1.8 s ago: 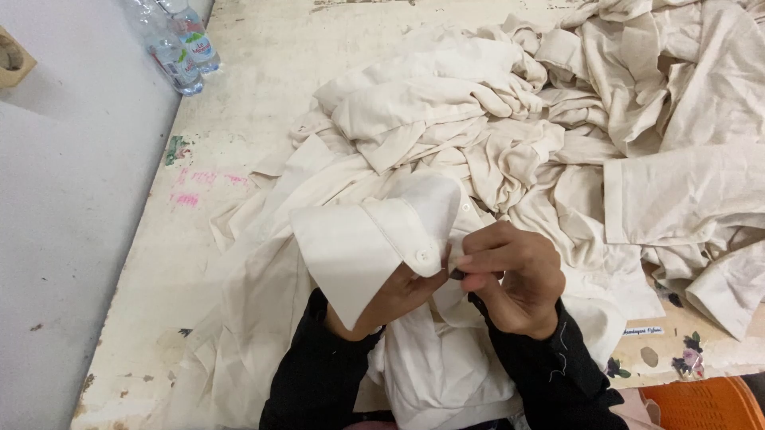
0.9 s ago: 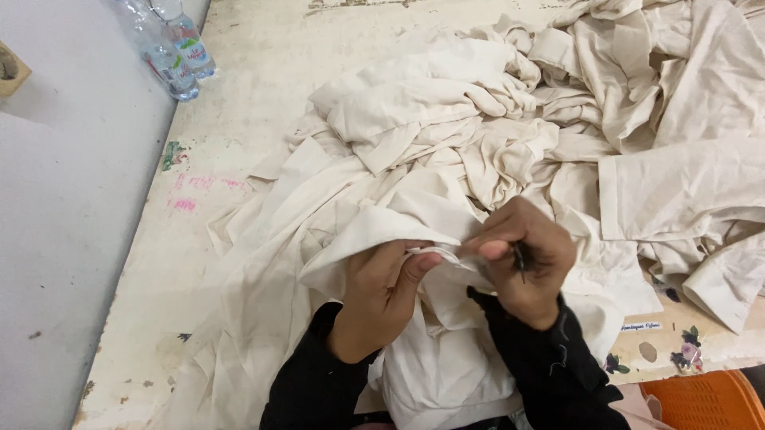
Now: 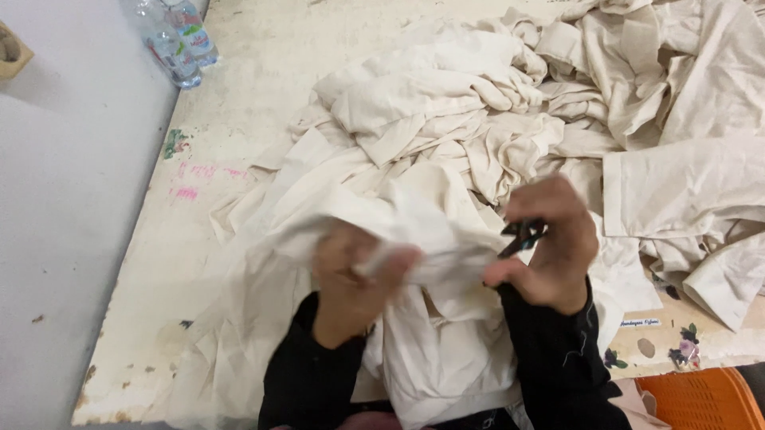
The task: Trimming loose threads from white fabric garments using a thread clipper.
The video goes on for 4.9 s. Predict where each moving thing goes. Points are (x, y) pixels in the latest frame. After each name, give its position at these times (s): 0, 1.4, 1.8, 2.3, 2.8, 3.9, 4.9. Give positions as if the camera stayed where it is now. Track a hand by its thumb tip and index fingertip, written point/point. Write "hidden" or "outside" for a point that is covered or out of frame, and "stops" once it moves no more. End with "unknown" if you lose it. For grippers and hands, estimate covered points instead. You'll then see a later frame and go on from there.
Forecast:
black and teal thread clipper: (524, 236) (616, 250) outside (412, 315) (438, 282) (483, 255) (517, 241)
white button shirt: (424, 281) (413, 216) (334, 297) (316, 308) (311, 280) (347, 290) (355, 279)
left hand: (402, 245)/(368, 274) (313, 86)/(334, 107) (188, 228)/(197, 224) (277, 284)/(248, 232) (205, 185)/(205, 179) (396, 399)/(409, 387) (251, 303)/(270, 309)
right hand: (487, 269)/(516, 209) (588, 244)/(597, 204) outside (393, 322)/(385, 279) (432, 282)/(410, 263) (463, 252)/(452, 247) (488, 244)/(493, 244)

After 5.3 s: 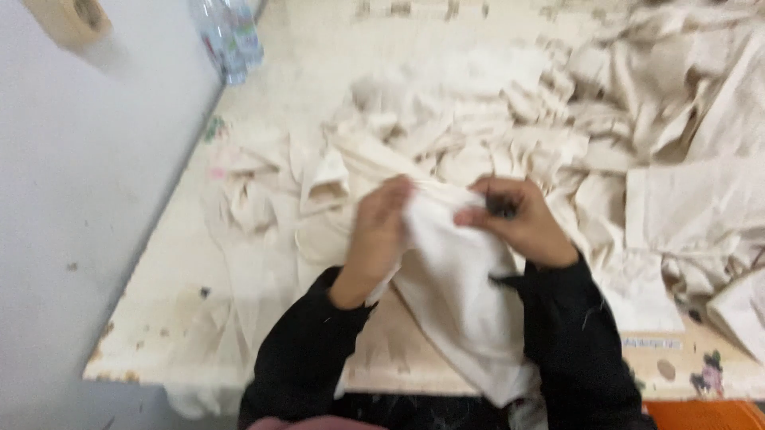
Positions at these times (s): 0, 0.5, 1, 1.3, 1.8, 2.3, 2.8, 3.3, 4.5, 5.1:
black and teal thread clipper: (501, 204) (515, 211) (465, 230) (500, 214) (517, 185) (482, 224) (549, 210) (508, 192) (525, 202) (480, 234)
white button shirt: (430, 251) (408, 230) (385, 233) (379, 226) (393, 225) (407, 229) (423, 231) (422, 240) (426, 245) (417, 241)
left hand: (400, 189)/(406, 185) (348, 149)/(319, 134) (278, 132)/(300, 150) (234, 129)/(263, 142) (314, 141)/(304, 133) (425, 192)/(390, 166) (419, 185)/(390, 173) (412, 177)/(398, 178) (425, 206)/(415, 223) (401, 194)/(384, 213)
right hand: (455, 219)/(458, 205) (473, 216)/(472, 206) (434, 244)/(436, 234) (461, 228)/(461, 219) (477, 184)/(481, 172) (448, 198)/(451, 199) (516, 198)/(502, 218) (469, 174)/(472, 172) (498, 173)/(497, 180) (458, 238)/(480, 214)

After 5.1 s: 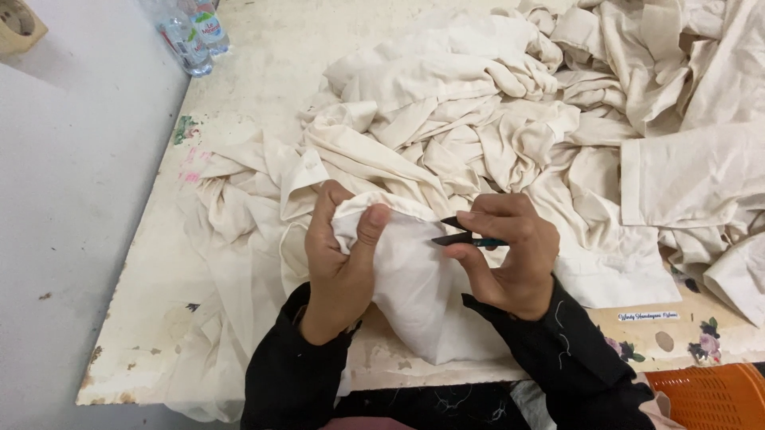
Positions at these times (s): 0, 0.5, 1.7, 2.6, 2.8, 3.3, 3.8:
black and teal thread clipper: (469, 235) (458, 227) (590, 260) (534, 201) (523, 224) (504, 208) (501, 214)
white button shirt: (400, 251) (408, 255) (406, 256) (387, 238) (409, 238) (394, 246) (361, 236)
left hand: (379, 201)/(362, 222) (397, 214)/(378, 236) (404, 206)/(386, 222) (353, 231)/(314, 204) (370, 208)/(373, 215) (401, 212)/(373, 141) (255, 144)/(278, 172)
right hand: (445, 241)/(467, 214) (447, 232)/(455, 217) (509, 222)/(503, 229) (507, 172)/(499, 185) (513, 166)/(506, 179) (460, 208)/(456, 213) (460, 236)/(459, 219)

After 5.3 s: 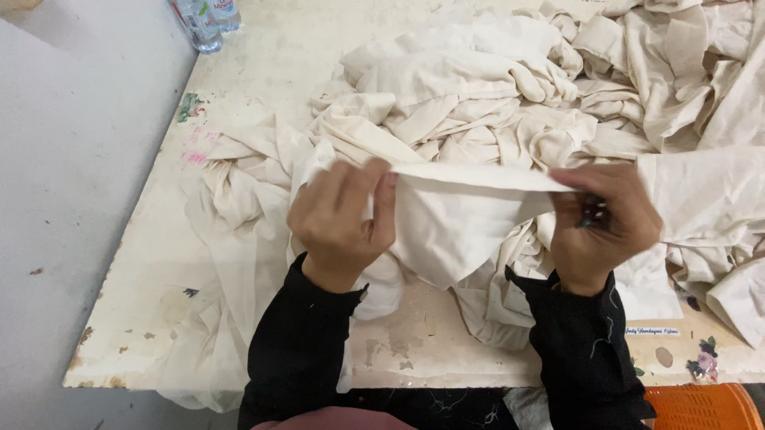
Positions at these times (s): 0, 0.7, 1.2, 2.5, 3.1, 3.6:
black and teal thread clipper: (592, 211) (554, 220) (540, 216) (387, 235) hidden hidden
white button shirt: (430, 221) (424, 237) (407, 225) (345, 325) (327, 366) outside
left hand: (393, 175)/(394, 162) (408, 174)/(410, 192) (494, 238)/(474, 241) outside outside (379, 312)/(366, 279)
right hand: (557, 168)/(560, 176) (501, 216)/(509, 210) (495, 207)/(500, 180) (377, 244)/(378, 203) outside/(391, 401) outside

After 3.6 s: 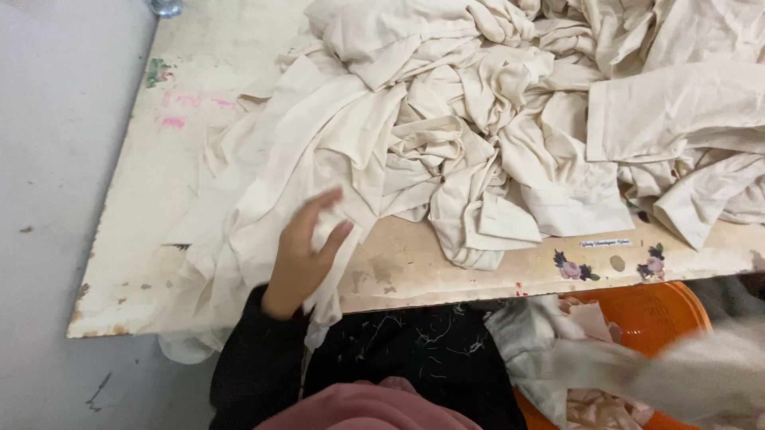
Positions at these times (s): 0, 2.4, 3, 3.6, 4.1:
black and teal thread clipper: hidden (574, 8) (474, 86) (623, 68) (578, 84)
white button shirt: (305, 161) (374, 52) (349, 122) (332, 119) (336, 127)
left hand: (356, 225)/(342, 198) outside (287, 260)/(270, 232) (65, 165)/(59, 112) (228, 221)/(228, 177)
right hand: (682, 378)/(691, 356) outside (453, 100)/(440, 78) (584, 60)/(588, 41) (555, 83)/(564, 77)

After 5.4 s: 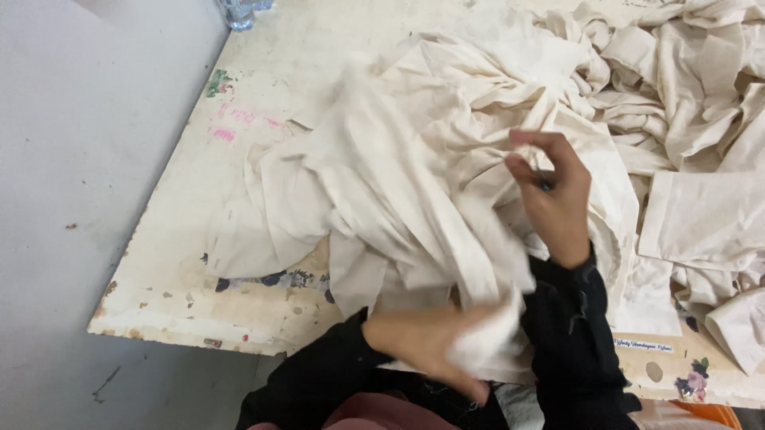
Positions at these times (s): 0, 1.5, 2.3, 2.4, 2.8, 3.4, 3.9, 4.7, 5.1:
black and teal thread clipper: (544, 180) (488, 316) (614, 147) (619, 149) (579, 155) (561, 162) (572, 179) (572, 153) (547, 205)
white button shirt: (412, 197) (417, 196) (412, 179) (420, 182) (423, 160) (423, 151) (440, 180) (451, 183) (456, 177)
left hand: (478, 374)/(512, 303) (340, 75)/(372, 70) (446, 236)/(438, 199) (464, 250)/(460, 202) (489, 180)/(503, 160) (472, 197)/(472, 194) (486, 171)/(478, 120) (488, 157)/(469, 161) (508, 180)/(516, 171)
right hand: (513, 156)/(514, 142) (444, 339)/(414, 232) (576, 120)/(590, 89) (580, 122)/(593, 89) (547, 130)/(557, 90) (521, 143)/(521, 159) (520, 162)/(532, 156) (534, 139)/(550, 120) (497, 165)/(494, 167)

